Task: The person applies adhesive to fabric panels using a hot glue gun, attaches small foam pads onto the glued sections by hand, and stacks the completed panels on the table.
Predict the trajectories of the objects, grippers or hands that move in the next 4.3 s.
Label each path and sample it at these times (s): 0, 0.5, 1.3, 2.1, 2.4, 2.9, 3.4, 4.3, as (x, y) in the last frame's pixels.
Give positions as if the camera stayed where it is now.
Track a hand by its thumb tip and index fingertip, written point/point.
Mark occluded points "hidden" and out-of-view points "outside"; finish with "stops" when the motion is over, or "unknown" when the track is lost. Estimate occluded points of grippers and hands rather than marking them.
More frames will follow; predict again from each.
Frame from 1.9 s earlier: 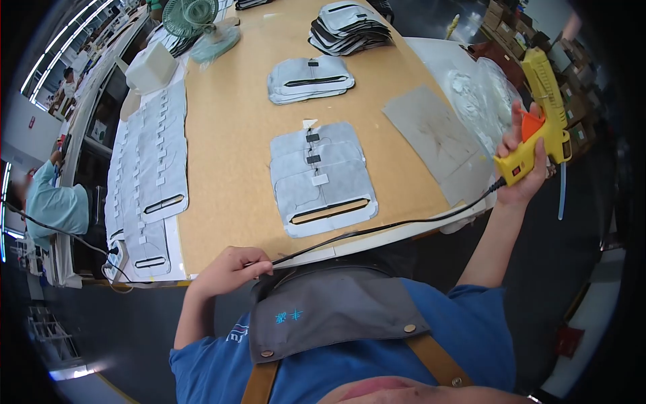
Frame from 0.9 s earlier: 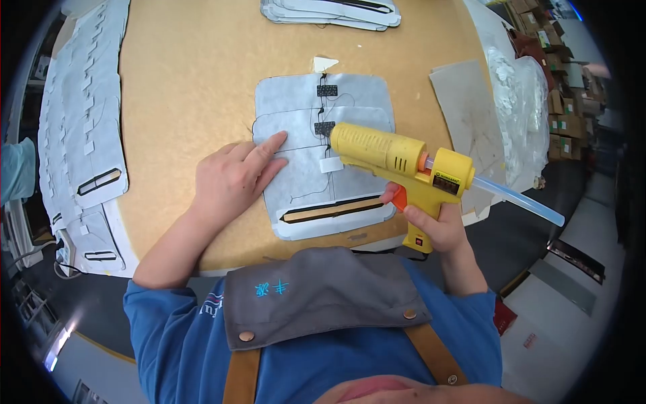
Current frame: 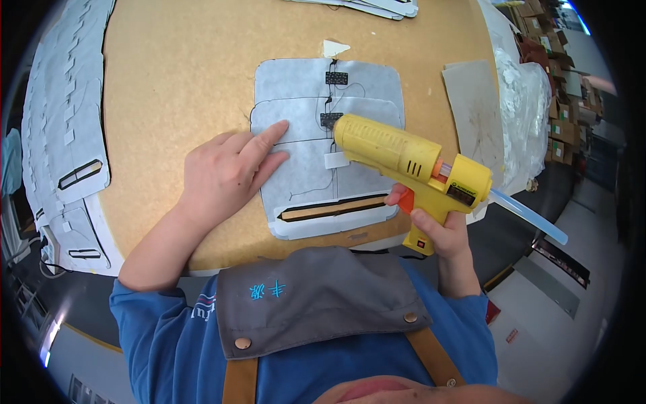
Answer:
yellow hot glue gun: (419, 172) (419, 160) (430, 168) (418, 167) (431, 170) (424, 166) (431, 163) (427, 170)
right hand: (410, 218)/(416, 165) (412, 207)/(408, 166) (424, 213)/(419, 172) (413, 215)/(409, 168) (424, 213)/(420, 171) (417, 212)/(414, 169) (424, 206)/(420, 165) (421, 213)/(418, 172)

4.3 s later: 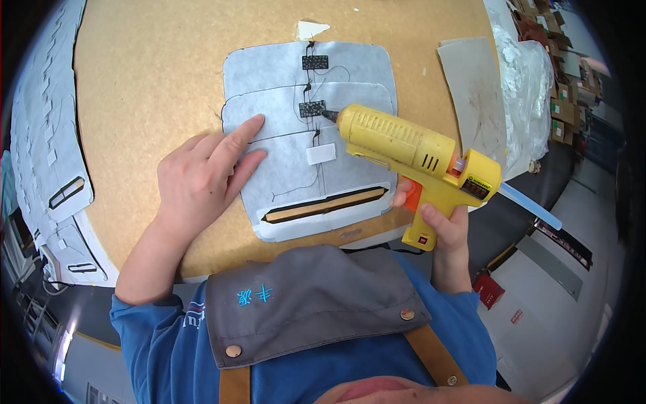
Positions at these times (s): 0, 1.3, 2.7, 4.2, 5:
yellow hot glue gun: (426, 162) (426, 154) (493, 153) stops
white foam pad: hidden hidden hidden (355, 221) (356, 133)
bunch of white foam pads: hidden hidden (276, 252) (321, 237) (270, 193)
left hand: (254, 154)/(261, 118) (248, 155)/(254, 120) (281, 232)/(317, 234) (356, 237)/(347, 234) (276, 178)/(269, 194)
right hand: (421, 210)/(415, 164) (417, 201)/(412, 154) (492, 186)/(484, 190) (374, 243)/(381, 238) (376, 138)/(375, 141)

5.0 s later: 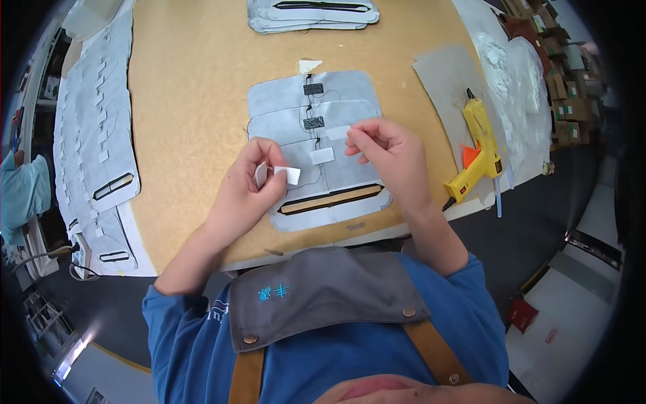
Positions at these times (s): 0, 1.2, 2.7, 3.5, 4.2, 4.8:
yellow hot glue gun: (485, 149) (485, 149) (481, 140) (520, 166) (392, 113) (388, 114)
white foam pad: (338, 132) (314, 120) stops
left hand: (280, 164)/(276, 175) (293, 144)/(309, 123) (247, 128)/(265, 100) (261, 122)/(264, 118) (265, 121)/(260, 97) (265, 121)/(260, 96)
right hand: (351, 132)/(353, 137) (333, 144)/(330, 117) (474, 164)/(488, 176) (488, 183)/(502, 165) (396, 146)/(386, 114) (391, 146)/(383, 117)

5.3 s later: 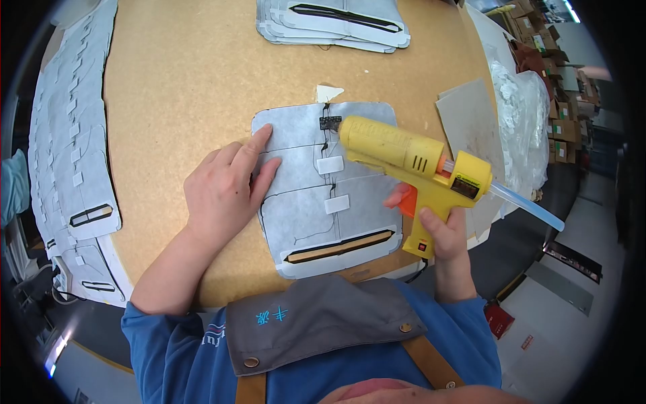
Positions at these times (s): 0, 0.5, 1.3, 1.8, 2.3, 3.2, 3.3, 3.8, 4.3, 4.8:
right hand: (419, 213)/(412, 169) (418, 204)/(409, 165) (428, 209)/(418, 170) (426, 200)/(415, 163) (427, 209)/(418, 171) stops

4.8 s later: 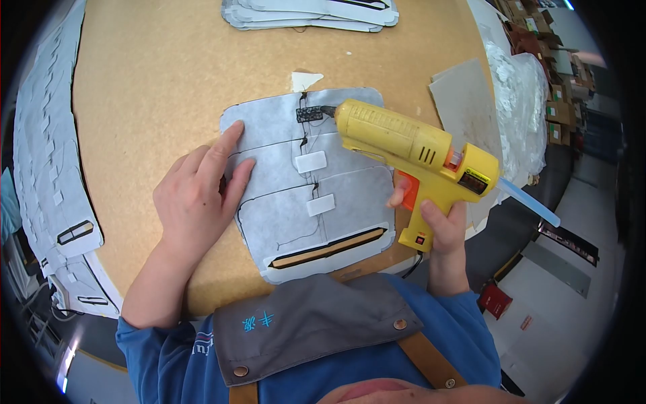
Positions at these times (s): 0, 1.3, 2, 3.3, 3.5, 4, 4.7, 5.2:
yellow hot glue gun: (426, 157) (422, 160) (490, 173) (482, 175) stops
white foam pad: hidden hidden (225, 206) (327, 123) (308, 113) stops
left hand: (240, 163)/(239, 126) (242, 163)/(241, 124) (233, 230)/(249, 155) (271, 136)/(279, 140) (277, 128)/(278, 116) (285, 143)/(305, 124) (278, 140)/(306, 119) (263, 132)/(238, 109)
right hand: (419, 205)/(412, 161) (422, 207)/(414, 162) (502, 195)/(484, 174) (351, 130)/(356, 126) (324, 115)/(330, 114) (337, 117)/(340, 101) (329, 152)/(329, 114) (323, 157)/(317, 124)

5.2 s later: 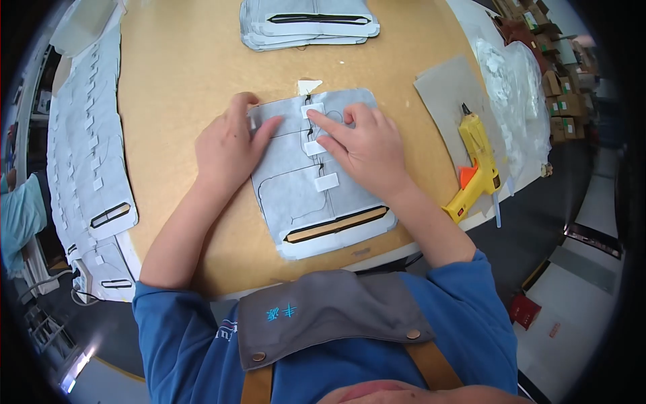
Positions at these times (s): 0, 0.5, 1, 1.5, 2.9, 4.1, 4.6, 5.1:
overlapping set of grey fabric panels: (321, 172) (321, 172) (321, 172) (321, 172) (136, 245) (123, 248) stops
white foam pad: (314, 147) (314, 147) (314, 147) hidden (120, 232) (114, 236) stops
white foam pad: (313, 110) (312, 113) (312, 113) hidden (112, 209) (106, 212) stops
grey fabric panel with slot: (312, 16) (312, 16) (312, 16) (312, 16) (312, 16) outside (299, 182) (286, 182)
left hand: (277, 124)/(258, 107) (275, 156)/(246, 169) (265, 173)/(236, 156) (265, 173)/(239, 147) (111, 261)/(106, 262) (228, 207)/(247, 214) (266, 224)/(255, 193) (287, 234)/(278, 194)
right hand: (325, 142)/(317, 115) (328, 138)/(322, 113) (273, 72)/(272, 28) (257, 134)/(242, 92) (314, 169)/(308, 155) (319, 12)/(321, 12) (319, 119)/(325, 106) (310, 27)/(313, 17)

